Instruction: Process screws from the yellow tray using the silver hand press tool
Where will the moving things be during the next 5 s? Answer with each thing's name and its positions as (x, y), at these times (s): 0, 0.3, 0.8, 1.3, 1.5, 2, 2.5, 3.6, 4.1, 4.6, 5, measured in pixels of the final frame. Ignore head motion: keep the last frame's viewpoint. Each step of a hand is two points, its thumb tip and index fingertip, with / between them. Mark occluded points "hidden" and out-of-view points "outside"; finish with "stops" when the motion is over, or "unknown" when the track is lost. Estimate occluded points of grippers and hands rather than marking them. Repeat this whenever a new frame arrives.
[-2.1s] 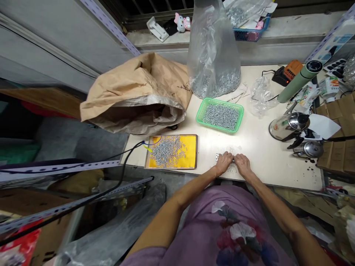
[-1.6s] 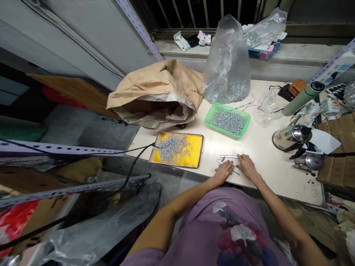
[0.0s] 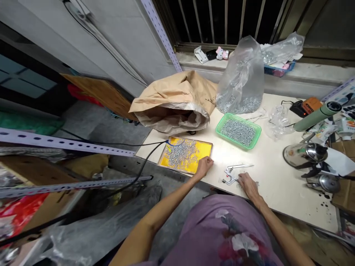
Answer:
silver hand press tool: (233, 174) (233, 173) (233, 175) (233, 175) (233, 175) (232, 175) (233, 175) (242, 173) (234, 172) (231, 172) (229, 172)
left hand: (211, 162)/(211, 163) (227, 175)/(226, 177) (228, 181)/(227, 182) (228, 181)/(226, 182) (227, 182)/(226, 183) (227, 182)/(226, 182) (227, 181)/(224, 183) (240, 172)/(241, 172) (237, 189)/(242, 181) (225, 188)/(228, 186) (196, 160)/(198, 162)
right hand: (239, 179)/(238, 176) (240, 182)/(238, 181) (241, 181)/(240, 181) (242, 181)/(240, 181) (242, 181)/(240, 181) (239, 180)/(240, 163) (240, 178)/(240, 167) (246, 174)/(244, 173) (249, 168)/(247, 167) unknown

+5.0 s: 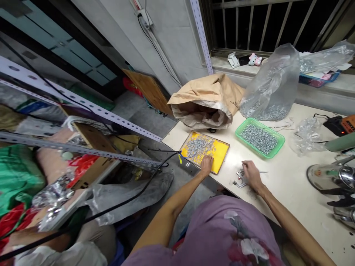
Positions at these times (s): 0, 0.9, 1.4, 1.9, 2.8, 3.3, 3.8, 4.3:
silver hand press tool: (242, 177) (245, 177) (245, 177) (244, 177) (246, 180) (245, 180) (246, 179) (252, 183)
left hand: (211, 158)/(212, 159) (220, 162)/(218, 162) (210, 160)/(209, 158) (236, 177)/(236, 176) (238, 183)/(236, 183) (238, 184)/(236, 183) (237, 183)/(236, 183) (249, 187)/(255, 176)
right hand: (245, 164)/(240, 161) (217, 159)/(218, 161) (212, 157)/(211, 156) (252, 187)/(250, 181) (256, 192)/(252, 191) (251, 188)/(254, 170) (252, 187)/(253, 173) (253, 188)/(254, 176)

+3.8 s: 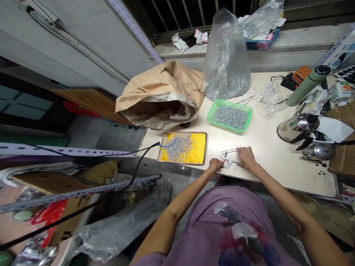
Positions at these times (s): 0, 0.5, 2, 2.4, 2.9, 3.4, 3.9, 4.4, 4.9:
left hand: (224, 163)/(223, 164) (235, 163)/(238, 152) (237, 176)/(239, 169) (200, 157)/(202, 159) (194, 144)/(195, 146) (193, 149)/(195, 148) (225, 162)/(224, 164) stops
right hand: (238, 161)/(235, 149) (238, 162)/(237, 152) (228, 157)/(225, 158) (216, 155)/(215, 157) (233, 146)/(229, 143) (233, 163)/(232, 161) (238, 162)/(237, 162) (240, 162)/(237, 162) (237, 164)/(237, 147)

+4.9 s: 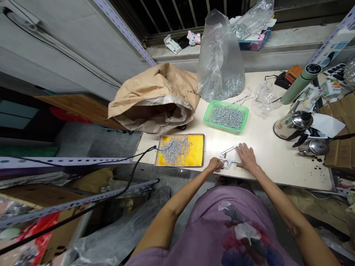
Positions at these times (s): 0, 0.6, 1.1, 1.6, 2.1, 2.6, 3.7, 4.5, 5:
silver hand press tool: (229, 159) (229, 158) (236, 158) (237, 155) (228, 157) (227, 156) (227, 155) (230, 152) (230, 152)
left hand: (224, 164)/(222, 165) (225, 162)/(224, 163) (236, 159)/(236, 156) (235, 156)/(237, 156) (235, 168)/(239, 161) unknown
right hand: (236, 163)/(235, 147) (237, 161)/(237, 153) (241, 158)/(238, 156) (241, 155)/(239, 155) (243, 148)/(240, 148) (221, 161)/(221, 163) (229, 156)/(225, 154) (220, 155)/(220, 156) (219, 155)/(220, 156)

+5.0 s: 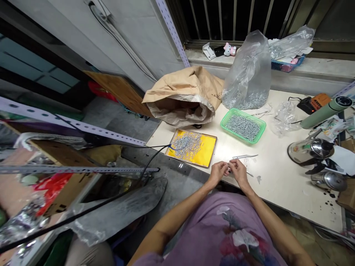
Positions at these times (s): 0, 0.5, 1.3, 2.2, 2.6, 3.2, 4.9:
left hand: (230, 163)/(228, 166) (198, 155)/(196, 158) (218, 170)/(222, 169) (230, 167)/(230, 167) (231, 168)/(230, 169) (228, 169)/(227, 170) (240, 165)/(243, 162)
right hand: (228, 161)/(228, 162) (206, 148)/(204, 144) (235, 168)/(234, 169) (247, 154)/(245, 149) (247, 174)/(242, 171) (249, 175)/(244, 173) (244, 170)/(244, 166)

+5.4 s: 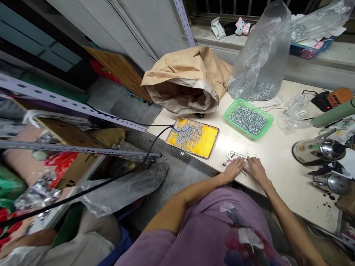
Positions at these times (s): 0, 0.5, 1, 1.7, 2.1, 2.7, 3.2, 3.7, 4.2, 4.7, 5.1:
silver hand press tool: (235, 160) (232, 160) (230, 159) (236, 159) (240, 161) (239, 161) (239, 162) (240, 162) (247, 164) (239, 163) (235, 164)
left hand: (239, 167)/(244, 163) (239, 180)/(243, 175) (201, 143)/(202, 144) (222, 157)/(222, 157) (232, 164)/(232, 165) (231, 166)/(231, 167) (231, 168)/(230, 169) (236, 166)/(236, 162) (242, 165)/(243, 164) (240, 169)/(246, 167) (242, 178)/(246, 175)
right hand: (246, 165)/(246, 158) (231, 158)/(228, 160) (237, 139)/(233, 135) (244, 167)/(241, 168) (249, 167)/(245, 167) (249, 167)/(245, 167) (244, 168)/(246, 151) (246, 166)/(246, 157) (250, 165)/(246, 165) (247, 167)/(249, 161) (246, 157)/(243, 157)

